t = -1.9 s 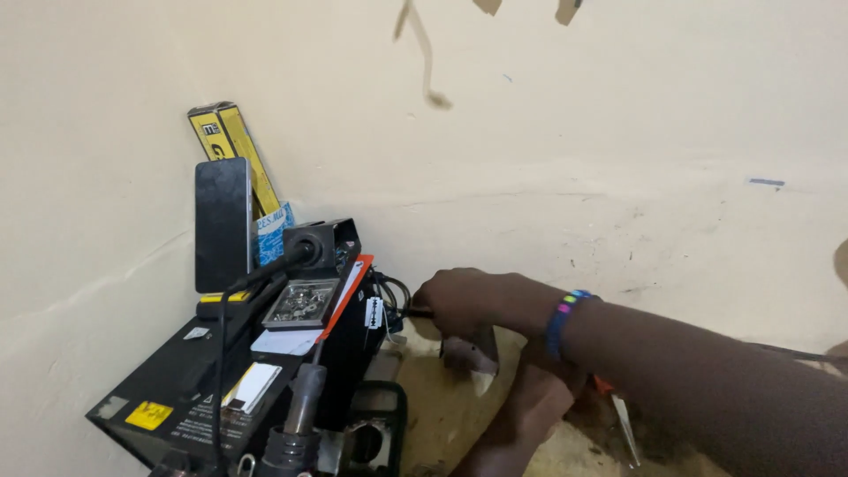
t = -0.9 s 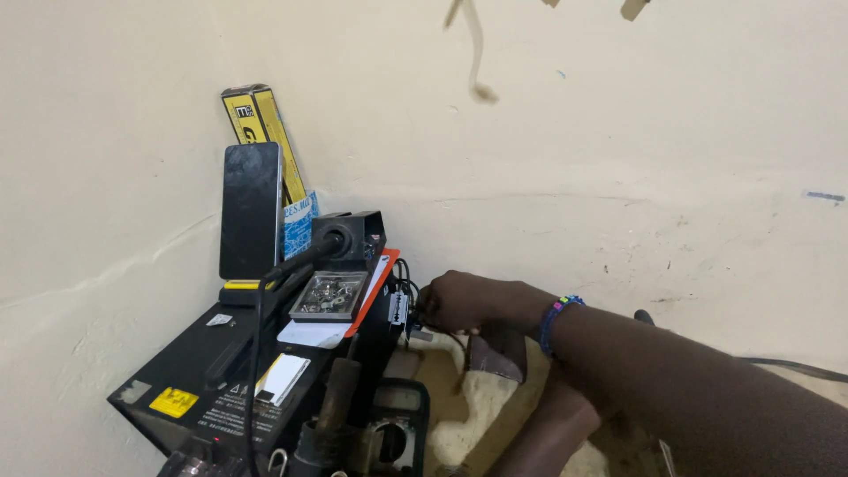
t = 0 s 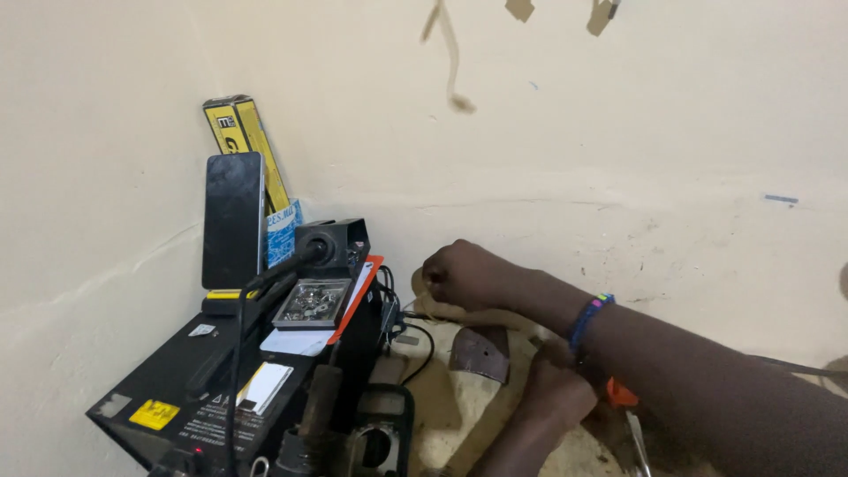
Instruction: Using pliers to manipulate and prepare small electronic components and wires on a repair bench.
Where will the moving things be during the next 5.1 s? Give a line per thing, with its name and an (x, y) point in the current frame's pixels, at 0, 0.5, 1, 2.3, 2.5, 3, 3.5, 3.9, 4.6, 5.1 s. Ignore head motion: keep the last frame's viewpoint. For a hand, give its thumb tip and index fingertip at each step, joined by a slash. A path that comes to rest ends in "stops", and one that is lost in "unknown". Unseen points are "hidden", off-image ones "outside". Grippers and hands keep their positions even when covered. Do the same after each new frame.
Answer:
orange-handled needle-nose pliers: (620, 394) (620, 391) (628, 385) (607, 367) (609, 368) (612, 372) (605, 374) (625, 389) (658, 374) (674, 362)
yellow rubber band: (423, 286) (569, 277) (712, 338) (686, 344) (673, 337) (657, 331) (666, 332) (669, 347) (704, 367) (697, 385)
left hand: (597, 357)/(597, 360) (642, 333)/(623, 376) (626, 317)/(656, 345) (606, 309)/(623, 347) (608, 310)/(618, 342) (611, 305)/(616, 313) (593, 311)/(644, 313) (632, 341)/(672, 325) (708, 412)/(660, 346) (721, 411)/(672, 346)
right hand: (442, 288)/(445, 293) (601, 266)/(604, 283) (708, 327)/(719, 329) (690, 335)/(684, 307) (684, 334)/(683, 312) (695, 341)/(693, 329) (703, 360)/(695, 346) (680, 352)/(662, 369) (693, 395)/(653, 334) (683, 393)/(664, 323)

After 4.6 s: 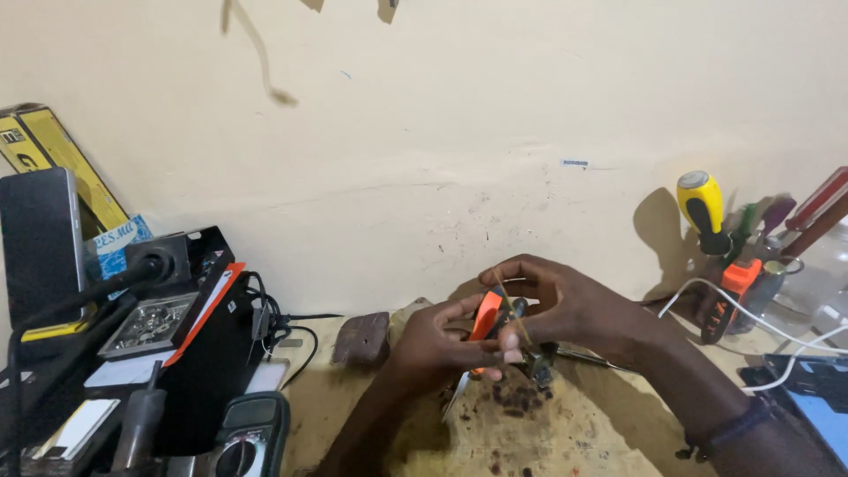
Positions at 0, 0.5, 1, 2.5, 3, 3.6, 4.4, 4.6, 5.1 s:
orange-handled needle-nose pliers: (484, 329) (490, 316) (454, 315) (526, 297) (526, 297) (521, 300) (472, 312) (460, 310) (453, 305)
yellow rubber band: (514, 315) (509, 332) (488, 300) (545, 286) (545, 287) (536, 285) (480, 298) (498, 287) (495, 278)
left hand: (513, 354)/(497, 304) (510, 351)/(500, 301) (464, 299)/(473, 294) (498, 325)/(507, 322) (508, 343)/(516, 339) (493, 314)/(505, 320) (480, 302)/(499, 304) (457, 286)/(480, 291) (450, 284)/(479, 291)
right hand: (501, 342)/(480, 294) (493, 342)/(487, 282) (513, 309)/(504, 304) (526, 235)/(505, 260) (527, 237)/(506, 264) (525, 241)/(502, 261) (492, 300)/(486, 254) (520, 291)/(512, 271) (532, 274)/(524, 278)

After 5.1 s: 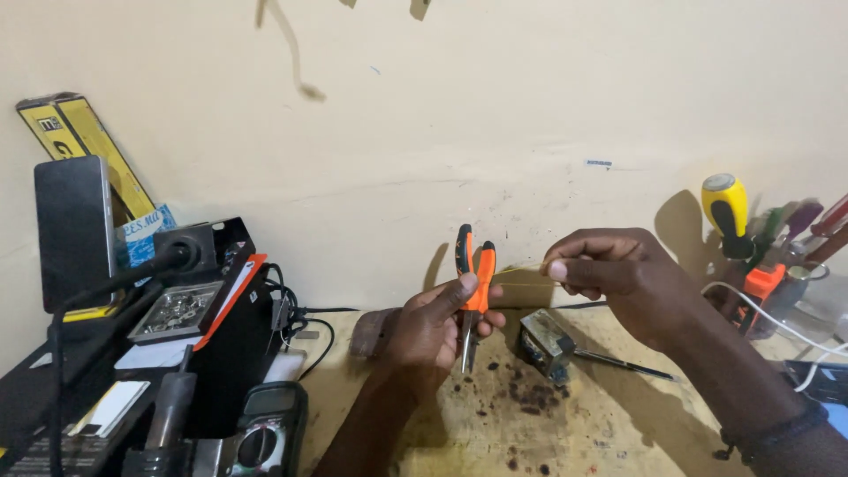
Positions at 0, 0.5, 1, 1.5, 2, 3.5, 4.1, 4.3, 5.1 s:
orange-handled needle-nose pliers: (474, 298) (492, 310) (496, 319) (460, 285) (444, 278) (460, 278) (502, 328) (500, 284) (484, 277)
yellow rubber band: (517, 273) (540, 324) (518, 298) (530, 290) (524, 290) (524, 288) (517, 311) (517, 307) (517, 293)
left hand: (473, 277)/(500, 286) (485, 301)/(513, 293) (510, 333)/(498, 316) (476, 284)/(461, 278) (438, 262)/(457, 267) (454, 263)/(473, 265) (520, 356)/(513, 325) (485, 322)/(502, 302) (491, 299)/(480, 277)
right hand: (554, 269)/(546, 273) (536, 289)/(542, 292) (504, 276)/(506, 288) (586, 293)/(581, 267) (584, 267)/(578, 279) (596, 277)/(589, 285) (511, 269)/(525, 299) (502, 317)/(492, 311) (491, 315)/(471, 307)

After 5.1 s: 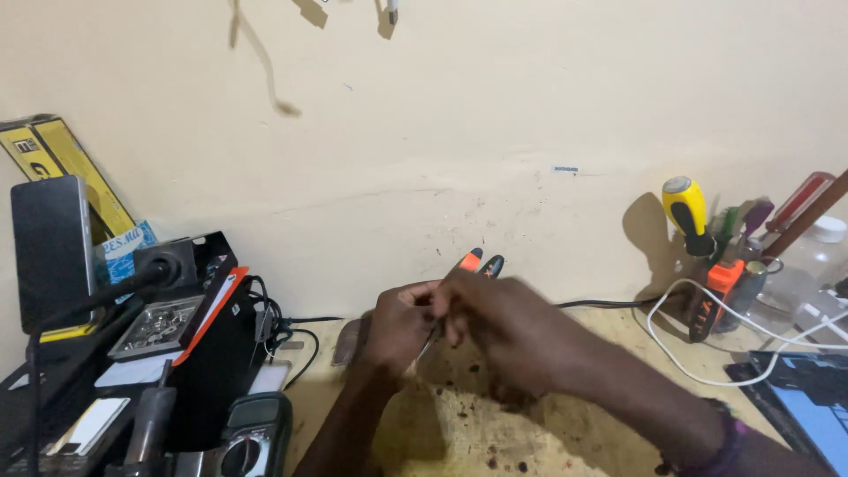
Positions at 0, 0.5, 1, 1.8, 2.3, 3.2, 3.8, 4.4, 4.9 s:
orange-handled needle-nose pliers: (462, 282) (459, 288) (446, 287) (482, 342) (477, 336) (463, 305) (439, 286) (456, 292) (457, 295)
yellow rubber band: (495, 297) (495, 289) (483, 312) (495, 330) (489, 328) (490, 295) (465, 293) (483, 288) (484, 285)
left hand: (469, 304)/(460, 283) (470, 298)/(457, 283) (442, 278)/(451, 283) (497, 378)/(497, 318) (495, 372)/(487, 316) (482, 329)/(474, 282) (458, 294)/(447, 272) (456, 287)/(465, 290) (454, 286)/(468, 282)
right hand: (466, 320)/(448, 313) (538, 281)/(529, 262) (519, 322)/(497, 336) (506, 293)/(514, 304) (524, 277)/(518, 293) (516, 297)/(506, 284) (481, 304)/(480, 295) (499, 303)/(498, 308) (497, 311)/(467, 288)

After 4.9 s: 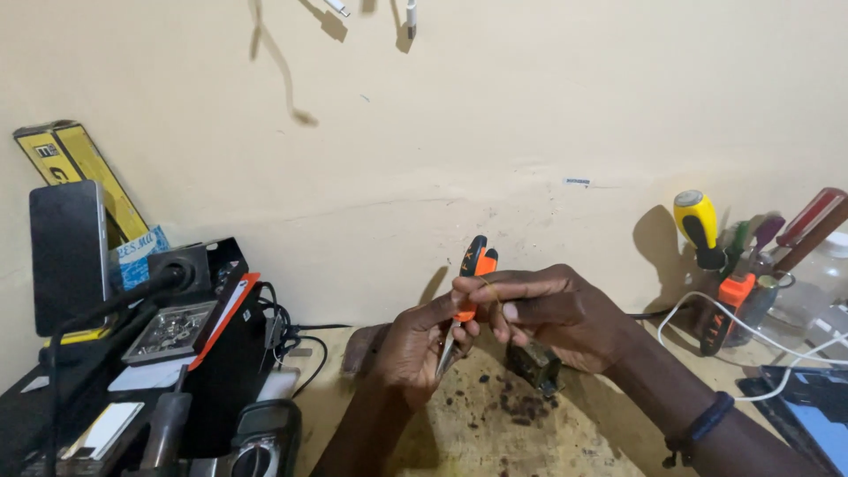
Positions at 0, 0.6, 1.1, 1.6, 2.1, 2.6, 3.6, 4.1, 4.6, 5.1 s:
orange-handled needle-nose pliers: (465, 303) (462, 305) (465, 301) (461, 298) (459, 302) (459, 303) (458, 305) (464, 312) (464, 342) (456, 320)
yellow rubber band: (493, 294) (475, 299) (474, 296) (490, 302) (472, 298) (472, 300) (485, 297) (491, 286) (477, 300) (461, 316)
left hand: (462, 295)/(475, 291) (460, 295)/(471, 295) (469, 300)/(480, 294) (480, 307)/(469, 286) (484, 312)/(460, 285) (473, 301)/(478, 294) (469, 300)/(474, 294) (479, 310)/(479, 303) (478, 313)/(488, 309) (452, 304)/(474, 305)
right hand: (506, 320)/(476, 297) (480, 303)/(477, 307) (487, 275)/(494, 266) (493, 269)/(490, 248) (500, 278)/(494, 264) (482, 293)/(471, 291) (505, 300)/(512, 264) (509, 277)/(519, 249) (478, 319)/(470, 330) (492, 326)/(486, 343)

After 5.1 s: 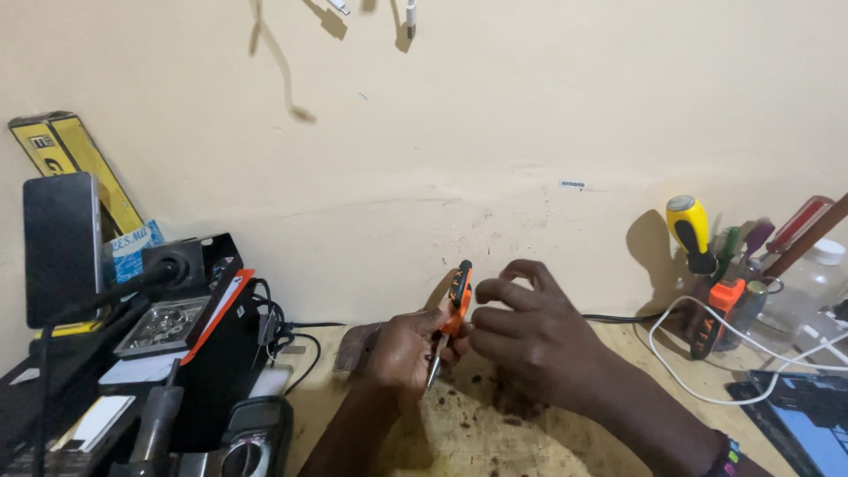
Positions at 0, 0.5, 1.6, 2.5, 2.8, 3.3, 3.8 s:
orange-handled needle-nose pliers: (452, 318) (459, 323) (452, 324) (455, 318) (459, 321) (460, 328) (457, 335)
yellow rubber band: (457, 314) (464, 316) (446, 322) (451, 316) (455, 319) (457, 327) (455, 335)
small metal transformer block: (524, 359) (524, 359) (520, 344) (516, 337) (516, 338) (510, 341) (505, 346)
left hand: (449, 302)/(470, 303) (451, 295)/(477, 305) (447, 292)/(440, 305) (435, 280)/(436, 300) (434, 276)/(431, 301) (438, 279)/(431, 293) (444, 288)/(438, 298)
right hand: (488, 324)/(482, 341) (496, 300)/(489, 299) (514, 356)/(486, 322) (495, 344)/(488, 328) (499, 348)/(491, 325) (509, 359)/(489, 328) (514, 354)/(490, 327)

